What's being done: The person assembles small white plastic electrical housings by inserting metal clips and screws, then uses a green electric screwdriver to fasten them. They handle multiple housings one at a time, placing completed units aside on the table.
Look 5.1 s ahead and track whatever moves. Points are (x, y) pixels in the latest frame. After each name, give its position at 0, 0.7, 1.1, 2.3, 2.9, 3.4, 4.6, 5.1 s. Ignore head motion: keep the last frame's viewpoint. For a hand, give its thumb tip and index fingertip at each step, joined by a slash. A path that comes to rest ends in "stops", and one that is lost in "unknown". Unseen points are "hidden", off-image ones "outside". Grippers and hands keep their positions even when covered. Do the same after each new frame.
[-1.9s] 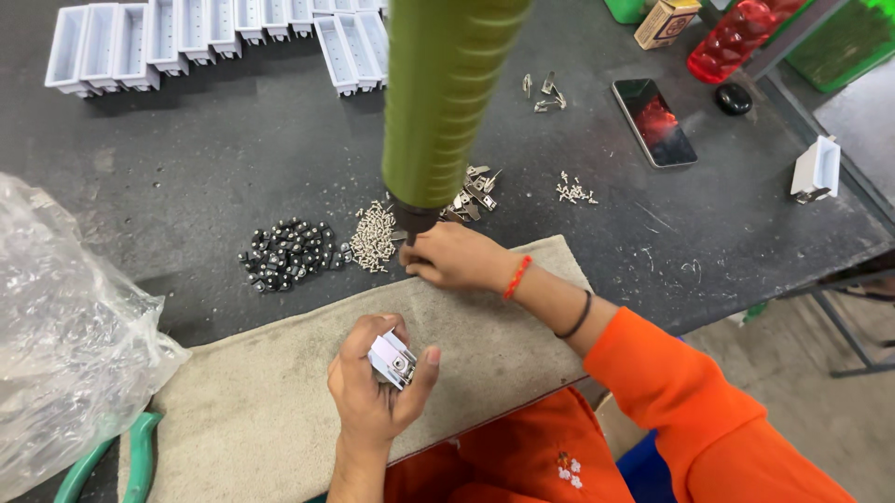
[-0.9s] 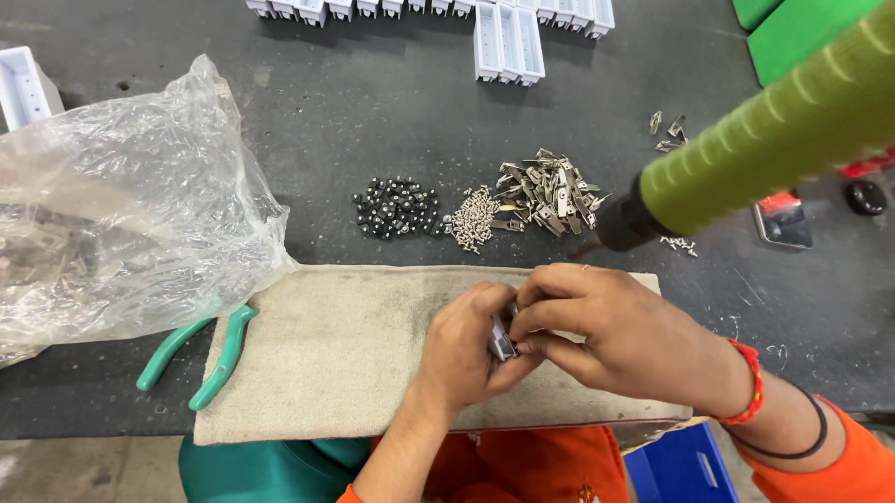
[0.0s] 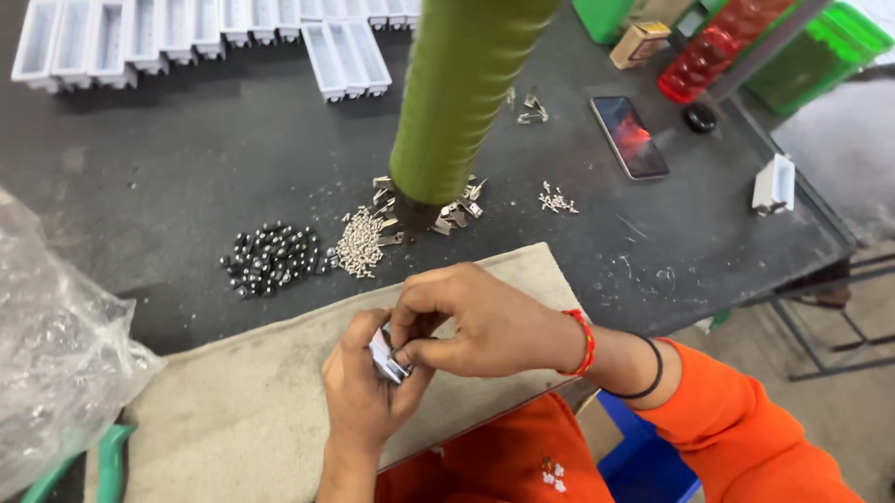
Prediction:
green electric screwdriver: (461, 91) (547, 113) (693, 178) (644, 271) (614, 292) (554, 348) (241, 93) (241, 93)
white plastic housing: (387, 356) (390, 356) (389, 357) (388, 359) (379, 360) (314, 342) (447, 370) (461, 397)
small silver screw: (396, 354) (387, 359) (388, 361) (415, 348) (426, 345) hidden hidden hidden
left hand: (429, 345)/(385, 312) (421, 339)/(374, 313) (420, 340)/(373, 315) (441, 337)/(394, 311) (454, 338)/(404, 307) (471, 348)/(432, 325) (460, 370)/(426, 324) (465, 409)/(406, 357)
right hand: (408, 359)/(407, 345) (445, 210)/(466, 157) (527, 282)/(542, 216) (686, 309)/(619, 270) (679, 329)/(615, 278) (691, 332)/(693, 363) (503, 356)/(499, 328) (479, 429)/(485, 376)

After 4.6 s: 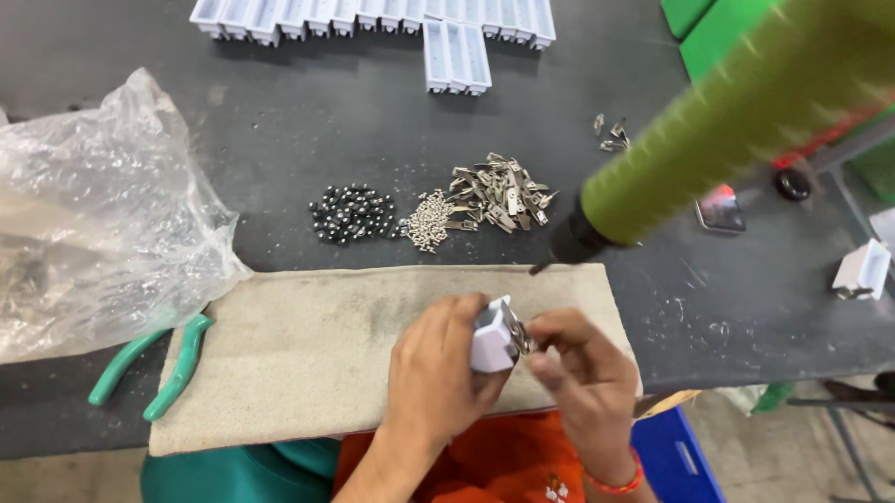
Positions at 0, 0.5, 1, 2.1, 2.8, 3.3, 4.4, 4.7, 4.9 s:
white plastic housing: (496, 338) (504, 366) (623, 340) outside outside outside hidden hidden hidden
left hand: (496, 356)/(477, 302) (491, 396)/(448, 332) (473, 370)/(453, 326) (499, 377)/(487, 346) (462, 354)/(453, 323) (453, 356)/(441, 329) (422, 110)/(416, 68) (427, 106)/(424, 80) (420, 96)/(414, 88)
right hand: (539, 355)/(542, 328) (508, 407)/(523, 362) (612, 396)/(628, 369) (857, 327)/outside (594, 278)/(596, 266) (592, 284)/(595, 275) (583, 268)/(584, 263) (563, 263)/(566, 265) (567, 265)/(570, 267)

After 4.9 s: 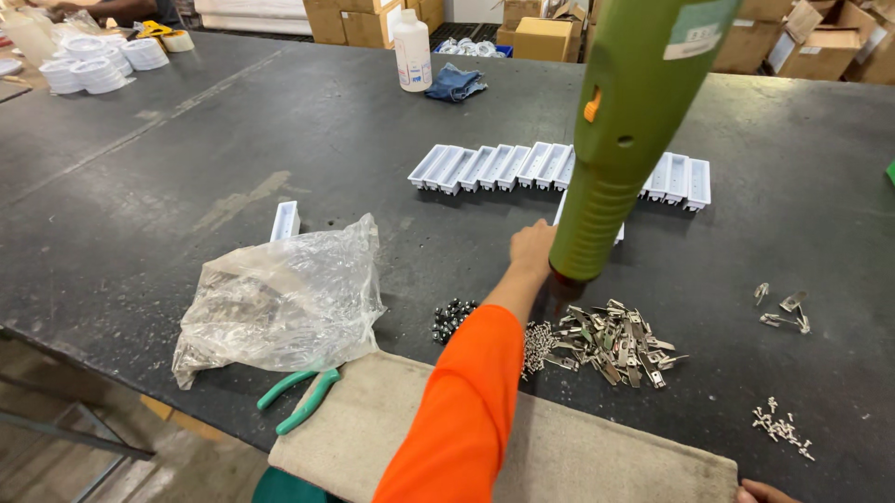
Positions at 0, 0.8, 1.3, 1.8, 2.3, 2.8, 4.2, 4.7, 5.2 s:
green electric screwdriver: (626, 126) (626, 126) (859, 349) (766, 463) outside outside (810, 489) (823, 488) (800, 484)
white plastic housing: (562, 210) (526, 449) (539, 472) stops
left hand: (561, 240)/(559, 233) (530, 368)/(539, 387) (552, 370)/(563, 367) (509, 351)/(512, 334) (491, 356)/(498, 347) (491, 355)/(499, 359) (515, 369)/(530, 365) (547, 483)/(543, 468) (541, 497)/(544, 480)
right hand: (723, 457)/(730, 463) (773, 465)/(766, 451) (695, 373)/(734, 264) (683, 449)/(689, 431) outside/(693, 484) (657, 491)/(672, 461) (682, 459)/(701, 446) (662, 452)/(685, 438) (620, 447)/(644, 429)

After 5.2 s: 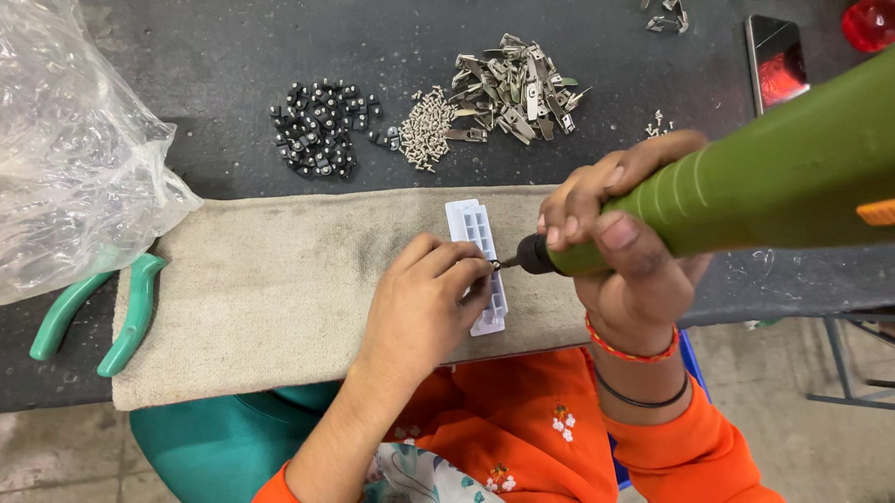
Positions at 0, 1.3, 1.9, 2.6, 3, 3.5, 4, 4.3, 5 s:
green electric screwdriver: (741, 189) (712, 182) (676, 183) (805, 165) outside (885, 167) outside outside outside
white plastic housing: (477, 267) (483, 259) (485, 260) (471, 284) (485, 277) (482, 285) (505, 300) (449, 259) (457, 274)
left hand: (483, 286)/(484, 270) (525, 316)/(459, 223) (531, 321)/(467, 224) (478, 304)/(450, 274) (517, 296)/(500, 250) (514, 301)/(503, 253) (540, 307)/(495, 253) (488, 257)/(452, 217) (495, 271)/(454, 229)
right hand: (616, 222)/(626, 189) (598, 217)/(609, 188) (581, 216)/(594, 191) (770, 200)/(738, 176) (852, 232)/(787, 174) (782, 232)/(752, 180) (819, 210)/(722, 112) (764, 132)/(656, 87) (486, 158)/(497, 145)

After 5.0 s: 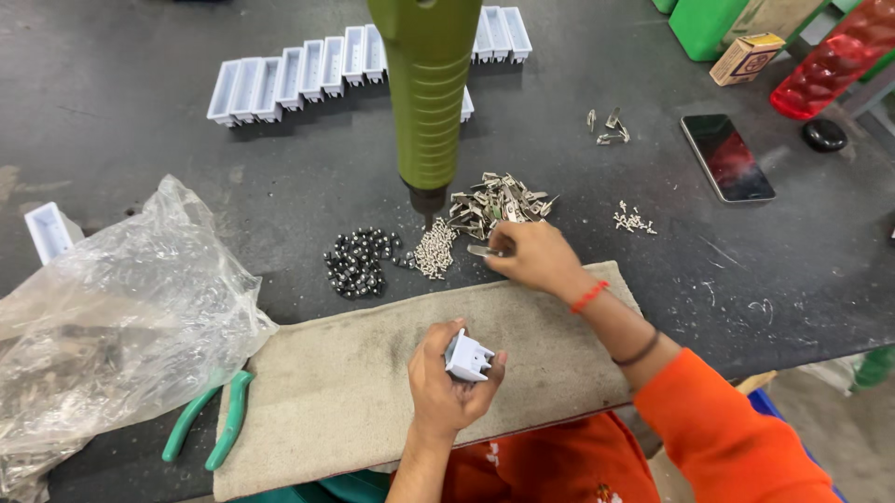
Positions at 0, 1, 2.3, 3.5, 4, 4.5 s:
white plastic housing: (468, 358) (478, 365) (473, 377) (477, 374) (478, 377) (474, 380)
metal clip: (482, 251) (506, 371) (489, 379) (491, 381) (489, 385) (485, 388)
left hand: (503, 352)/(461, 321) (510, 371)/(473, 328) (515, 380)/(474, 339) (519, 372)/(474, 335) (518, 376)/(475, 338) (516, 382)/(474, 343)
right hand: (490, 261)/(499, 250) (513, 393)/(517, 358) (498, 389)/(499, 364) (450, 275)/(450, 271) stops

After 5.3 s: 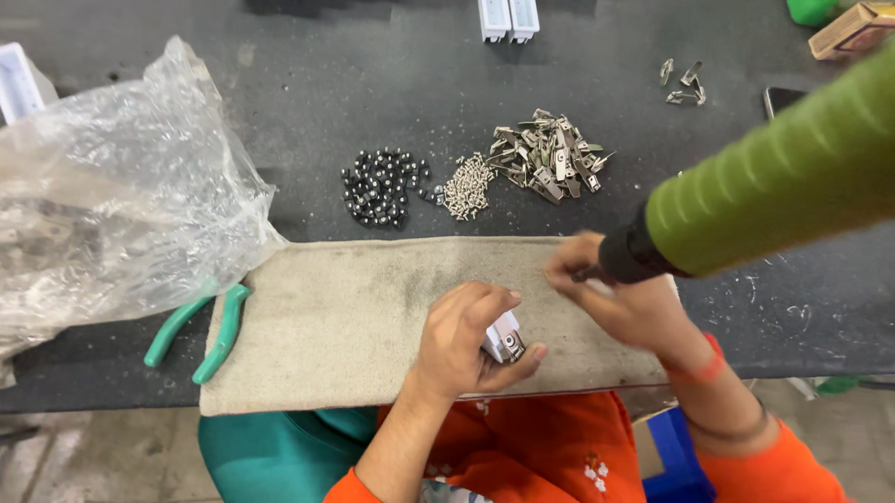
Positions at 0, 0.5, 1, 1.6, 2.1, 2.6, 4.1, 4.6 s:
green electric screwdriver: (776, 175) (776, 175) (776, 175) (627, 68) (795, 366) (785, 359) (819, 297) (856, 92)
metal clip: (512, 345) (514, 346) (520, 345) (519, 337) (527, 338) (530, 339) (524, 344) (517, 337)
small silver screw: (548, 274) (518, 344) (523, 335) (518, 333) (527, 335) (531, 335) (523, 341) hidden
left hand: (546, 345)/(510, 296) (549, 351)/(516, 293) (547, 340)/(516, 295) (552, 333)/(513, 289) (557, 338)/(521, 289) (560, 339)/(523, 288) (557, 334)/(515, 285) (536, 324)/(506, 286)
right hand: (557, 285)/(554, 273) (540, 359)/(526, 337) (535, 339)/(540, 328) (678, 52)/(705, 8) outside/(835, 342) (862, 404)/(808, 348) (818, 354)/(789, 266) (520, 354)/(544, 335)

